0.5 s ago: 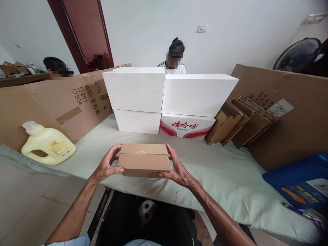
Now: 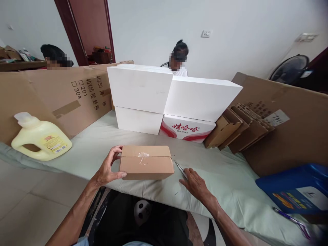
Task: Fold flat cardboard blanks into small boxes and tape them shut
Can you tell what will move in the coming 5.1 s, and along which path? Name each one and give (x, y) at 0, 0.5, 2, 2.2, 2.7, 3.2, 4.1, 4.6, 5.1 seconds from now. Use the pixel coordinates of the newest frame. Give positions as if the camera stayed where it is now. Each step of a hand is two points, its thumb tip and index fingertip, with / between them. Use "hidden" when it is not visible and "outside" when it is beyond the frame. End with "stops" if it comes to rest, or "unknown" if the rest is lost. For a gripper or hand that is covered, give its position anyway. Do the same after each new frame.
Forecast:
small brown cardboard box: (147, 162) (146, 163) (138, 166) (138, 166) (138, 164) (145, 161) stops
white utility knife: (182, 171) (192, 152) (139, 158) (140, 158) (138, 156) (159, 154) (185, 175) (199, 187) (199, 187)
left hand: (126, 172)/(121, 153) (125, 176)/(121, 156) (125, 177)/(122, 159) (125, 177)/(122, 159) (125, 176)/(122, 158) (125, 173)/(122, 157) (125, 169)/(128, 145) (127, 147)/(131, 143) (133, 158)/(133, 147)
right hand: (183, 177)/(184, 175) (192, 155)/(191, 161) (144, 155)/(149, 159) (145, 156)/(150, 160) (145, 153)/(149, 158) (169, 146)/(168, 156) (171, 161)/(170, 152) (153, 164)/(157, 158) (157, 179)/(154, 162)

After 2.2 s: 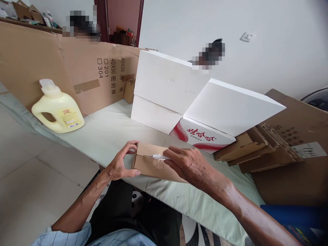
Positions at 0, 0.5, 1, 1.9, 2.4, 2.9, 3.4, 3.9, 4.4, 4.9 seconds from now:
small brown cardboard box: (154, 164) (154, 162) (160, 160) (160, 159) (161, 160) (159, 161) (161, 165) (167, 158) (161, 155) (162, 154)
white utility knife: (160, 157) (159, 155) (178, 158) (199, 185) (210, 200) stops
left hand: (138, 172)/(137, 152) (139, 170)/(137, 151) (138, 168)/(136, 150) (139, 163)/(145, 140) (147, 142)/(149, 139) (149, 154)/(148, 142) (147, 154)/(147, 147) (142, 152)/(136, 129) (144, 138)/(130, 121) (129, 135)/(123, 131)
right hand: (166, 157)/(169, 162) (165, 153)/(168, 159) (191, 152)/(188, 162) (190, 168)/(190, 159) (169, 166)/(175, 161) (172, 182)/(169, 163) (177, 173)/(185, 165) (189, 171)/(194, 167) (182, 166)/(174, 161) (180, 173)/(172, 165)

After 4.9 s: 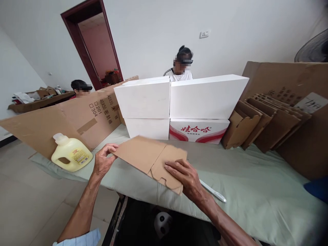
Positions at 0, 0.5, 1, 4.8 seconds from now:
small brown cardboard box: (151, 160) (156, 163) (156, 167) (303, 130)
left hand: (120, 153)/(115, 152) (120, 161)/(128, 157) (125, 170)/(129, 165) unknown
right hand: (171, 172)/(162, 167) (176, 180)/(165, 171) (177, 182)/(167, 173) (322, 132)/(318, 133)

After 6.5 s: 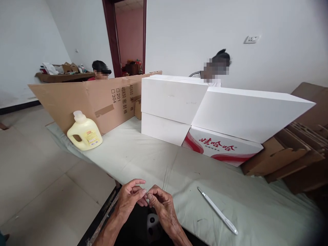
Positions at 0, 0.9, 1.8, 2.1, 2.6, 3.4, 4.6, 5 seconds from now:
white utility knife: (218, 211) (218, 211) (218, 211) (218, 211) (218, 211) (218, 211) (206, 202) (197, 190)
scrap of clear tape: (147, 197) (139, 193) (142, 199) hidden hidden hidden hidden hidden
left hand: (147, 189)/(146, 183) (140, 183)/(138, 190) (140, 197)/(133, 205) (147, 200)/(145, 209) (177, 211)/(170, 175) (163, 194)/(173, 179) (70, 185)/(76, 182) (109, 183)/(113, 184)
right hand: (148, 194)/(148, 202) (144, 191)/(136, 190) (146, 201)/(144, 210) (167, 172)/(158, 171) (174, 161)/(161, 154) (177, 159)/(160, 154) (203, 207)/(207, 203) (197, 195)/(200, 195)

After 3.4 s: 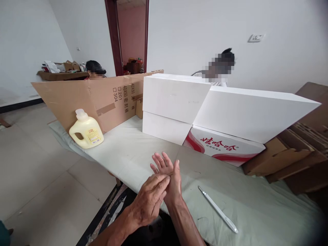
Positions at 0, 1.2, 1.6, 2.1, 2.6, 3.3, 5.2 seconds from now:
white utility knife: (218, 210) (206, 201) (197, 189) (175, 172) (176, 172) (176, 174) (174, 169)
left hand: (164, 192)/(174, 177) (72, 182)/(78, 179) (110, 181)/(115, 181) (133, 179)/(135, 183) (136, 176)/(134, 180) (131, 180)/(132, 184) (136, 113)/(136, 115)
right hand: (179, 158)/(161, 153) (204, 206)/(208, 202) (197, 194)/(200, 194) (177, 177)/(179, 176) (176, 176)/(178, 174) (178, 176)/(178, 179) (175, 171)/(175, 170)

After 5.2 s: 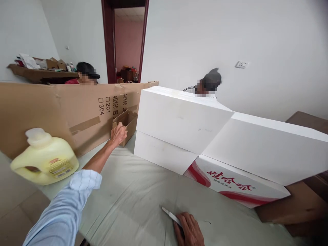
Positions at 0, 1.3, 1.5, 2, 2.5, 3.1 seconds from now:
small brown cardboard box: (127, 128) outside outside outside outside outside
white utility knife: (173, 217) hidden hidden hidden outside outside
left hand: (125, 131)/(125, 133) (133, 226)/(123, 227) (130, 210)/(128, 205) outside/(120, 192) outside/(114, 206) outside/(112, 217)
right hand: (175, 222)/(175, 220) outside/(199, 244) outside/(194, 234) outside/(184, 225) outside outside

